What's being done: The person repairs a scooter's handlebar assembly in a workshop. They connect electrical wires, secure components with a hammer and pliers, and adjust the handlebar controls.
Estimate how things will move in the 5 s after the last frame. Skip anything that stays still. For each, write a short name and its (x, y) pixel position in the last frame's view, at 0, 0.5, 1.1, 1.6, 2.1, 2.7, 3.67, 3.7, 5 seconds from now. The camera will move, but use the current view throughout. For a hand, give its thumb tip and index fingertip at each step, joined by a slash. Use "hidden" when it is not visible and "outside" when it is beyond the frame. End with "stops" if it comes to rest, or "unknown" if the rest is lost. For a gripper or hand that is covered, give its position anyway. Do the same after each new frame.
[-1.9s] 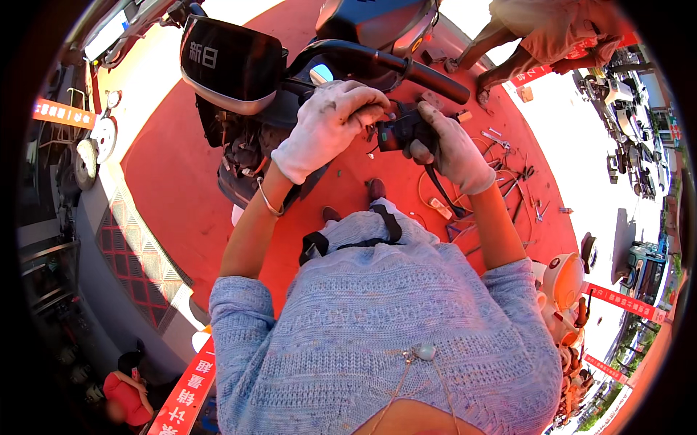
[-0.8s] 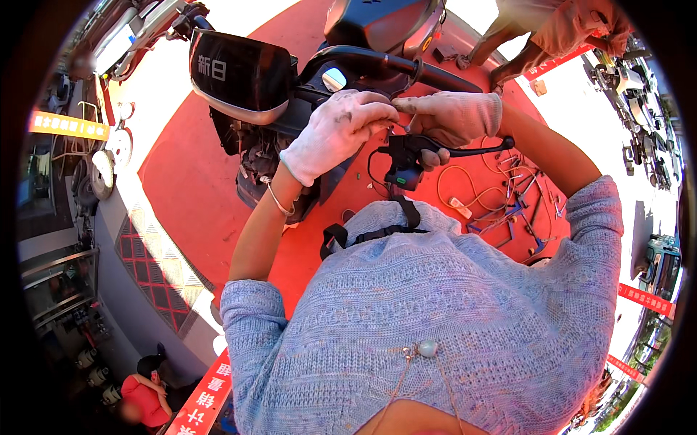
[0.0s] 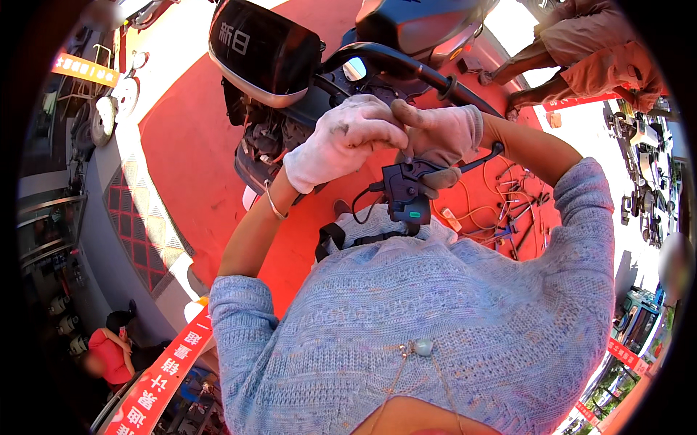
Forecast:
black brake lever assembly: (408, 187) (407, 181) (398, 190) (397, 194) (416, 151) (419, 134) stops
black brake cable: (329, 86) (335, 90) (333, 88) (333, 97) (334, 88) (396, 105) (399, 109) (400, 109) hidden
left hand: (385, 144)/(397, 140) (373, 148)/(397, 147) (381, 150)/(395, 148) (379, 159)/(392, 156) (397, 130)/(408, 120) (388, 101)/(399, 91) (389, 106)/(395, 101) (391, 107)/(397, 101) (406, 119)/(418, 107)
right hand: (400, 100)/(398, 170) (396, 125)/(400, 174) (406, 171)/(428, 189) (405, 180)/(415, 183) (431, 147)/(422, 144) (435, 137)/(432, 123) (436, 142)/(433, 123) (436, 142)/(433, 123) (433, 149)/(438, 124)

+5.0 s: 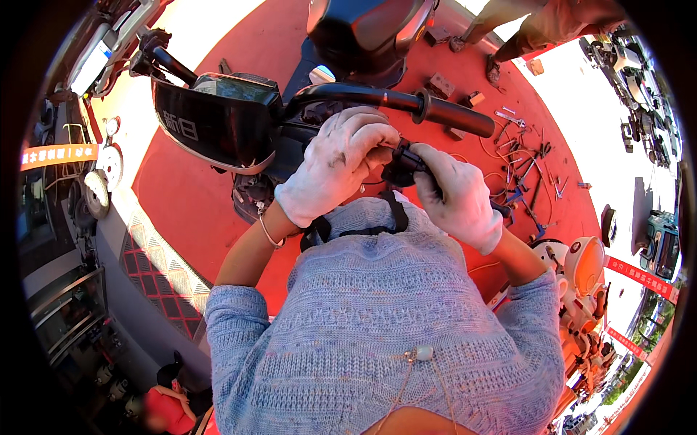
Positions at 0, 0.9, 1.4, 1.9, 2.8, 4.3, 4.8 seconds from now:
black brake cable: hidden (301, 129) (299, 129) (362, 142) (361, 141) hidden hidden
left hand: (385, 152)/(393, 139) (384, 163)/(388, 149) (386, 164)/(392, 150) (346, 143)/(350, 132) (353, 148)/(356, 139) (350, 150)/(356, 145) (350, 153)/(355, 148)
right hand: (421, 174)/(420, 149) (422, 178)/(412, 151) (418, 179)/(414, 150) (422, 176)/(417, 150) (415, 166)/(405, 137) (415, 168)/(404, 137) (413, 174)/(399, 144)

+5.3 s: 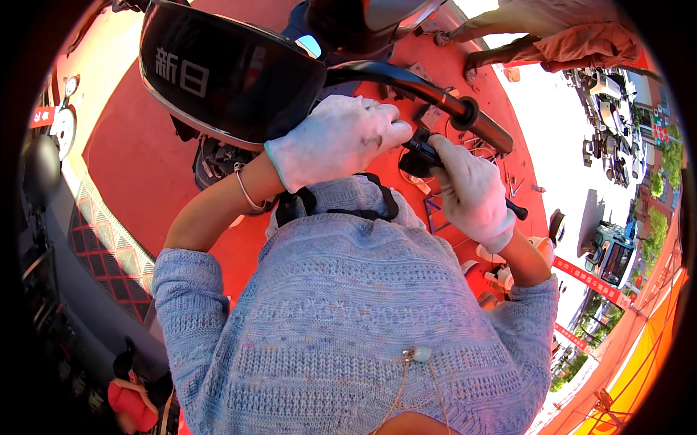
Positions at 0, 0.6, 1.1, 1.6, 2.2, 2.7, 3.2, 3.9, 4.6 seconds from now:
black brake lever assembly: (420, 156) (429, 151) (428, 145) (423, 144) (421, 166) (445, 151) (418, 150) (416, 171) (435, 145)
left hand: (382, 140)/(388, 134) (397, 134)/(422, 119) (408, 170)/(402, 129) (404, 171)/(389, 139) (411, 143)/(411, 132) (421, 128)/(422, 105) (398, 142)/(394, 116) (389, 171)/(396, 158) (404, 145)/(410, 134)
right hand: (441, 168)/(434, 136) (443, 163)/(439, 131) (461, 160)/(443, 136) (461, 172)/(452, 181) (432, 195)/(438, 185) (493, 183)/(488, 163) (514, 128)/(507, 120) (435, 67)/(415, 74) (449, 59)/(422, 48)

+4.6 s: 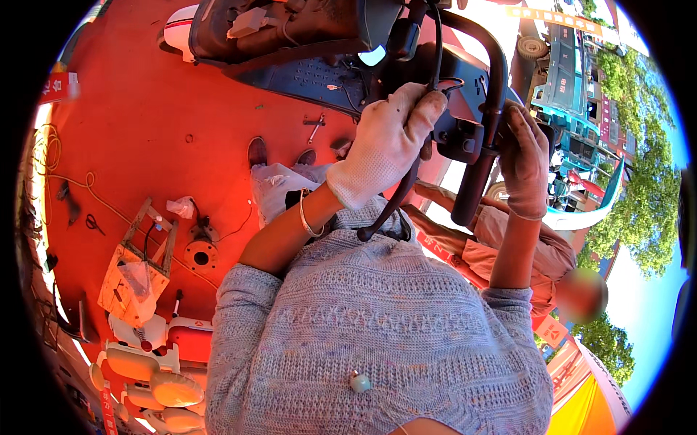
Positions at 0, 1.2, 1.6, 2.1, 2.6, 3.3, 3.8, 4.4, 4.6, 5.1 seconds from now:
black brake lever assembly: (444, 136) (452, 135) (489, 187) (461, 188) (448, 127) (441, 119) hidden hidden hidden hidden
black-handled scissors: (94, 224) (94, 224) (94, 224) (94, 224) (94, 224) (94, 224) (94, 224) (94, 224) (94, 224) (99, 206)
left hand: (440, 97)/(435, 109) (469, 123)/(449, 114) (483, 110)/(481, 101) (467, 123)/(450, 97) (454, 133)/(435, 86) (427, 112)/(422, 80) (130, 244)/(131, 246) (116, 257)/(117, 266) (114, 259)/(116, 267) (106, 269)/(106, 270)
right hand: (497, 127)/(506, 96) (509, 151)/(499, 123) (530, 179)/(517, 157) (507, 191)/(497, 175) (501, 172)/(482, 149) (473, 141)/(473, 121) (369, 140)/(360, 144) (69, 200)/(68, 199) (82, 218)/(81, 220) (97, 210)/(97, 210)

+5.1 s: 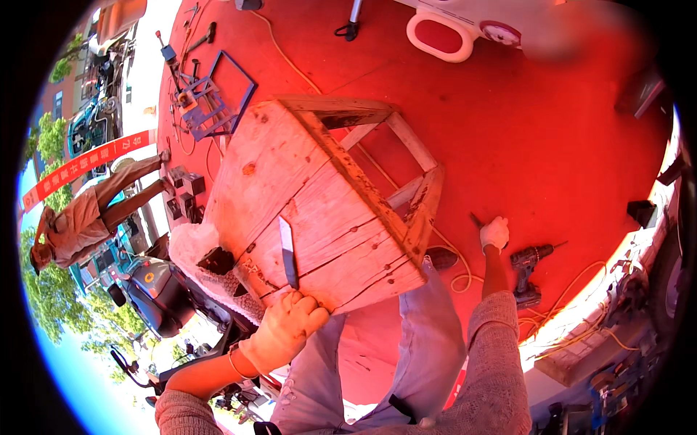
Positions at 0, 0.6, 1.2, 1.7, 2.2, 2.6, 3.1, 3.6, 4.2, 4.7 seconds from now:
black-handled scissors: (485, 226) hidden hidden (263, 420) (139, 389) (134, 376) (128, 367) stops
left hand: (313, 324)/(321, 317) (334, 328)/(335, 318) (340, 321)/(339, 310) (227, 397)/(224, 378) (147, 397)/(149, 393) (145, 383)/(145, 378) (135, 375)/(141, 371) stops
right hand: (491, 223)/(495, 220) (492, 238)/(502, 235) (492, 244)/(500, 242) (251, 406)/(260, 407) (129, 388)/(140, 384) (133, 384)/(139, 382) (133, 377)/(136, 374) stops

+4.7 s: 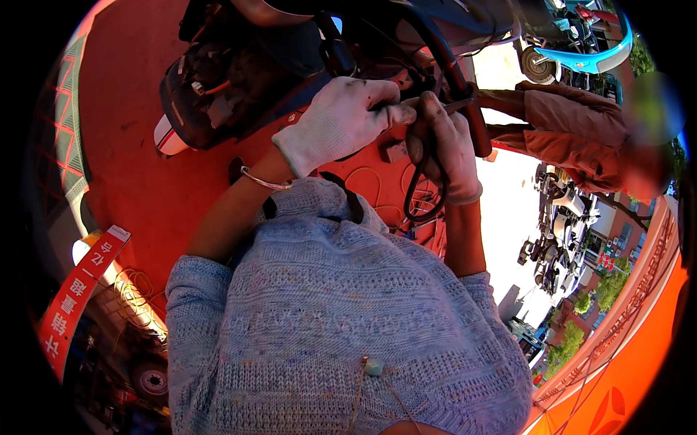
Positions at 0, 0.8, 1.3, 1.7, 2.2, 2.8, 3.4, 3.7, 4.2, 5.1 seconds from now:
black-handled scissors: (425, 152) (410, 126) (403, 118) (407, 134) (387, 151) (401, 123) (401, 95) (401, 104) (397, 100) (395, 99)
left hand: (400, 109)/(392, 102) (423, 63)/(440, 28) (432, 48)/(438, 26) (431, 51)/(445, 33) (378, 164)/(364, 152) (412, 46)/(427, 30) (425, 56)/(423, 39) (424, 53)/(424, 36) (425, 51)/(431, 34) (429, 51)/(432, 37)
right hand: (436, 95)/(400, 114) (436, 88)/(398, 107) (433, 82)/(399, 100) (440, 127)/(404, 120) (372, 158)/(405, 147) (419, 87)/(397, 77) (423, 73)/(408, 72) (437, 75)/(411, 71) (437, 74)/(413, 67) (427, 69)/(416, 66)

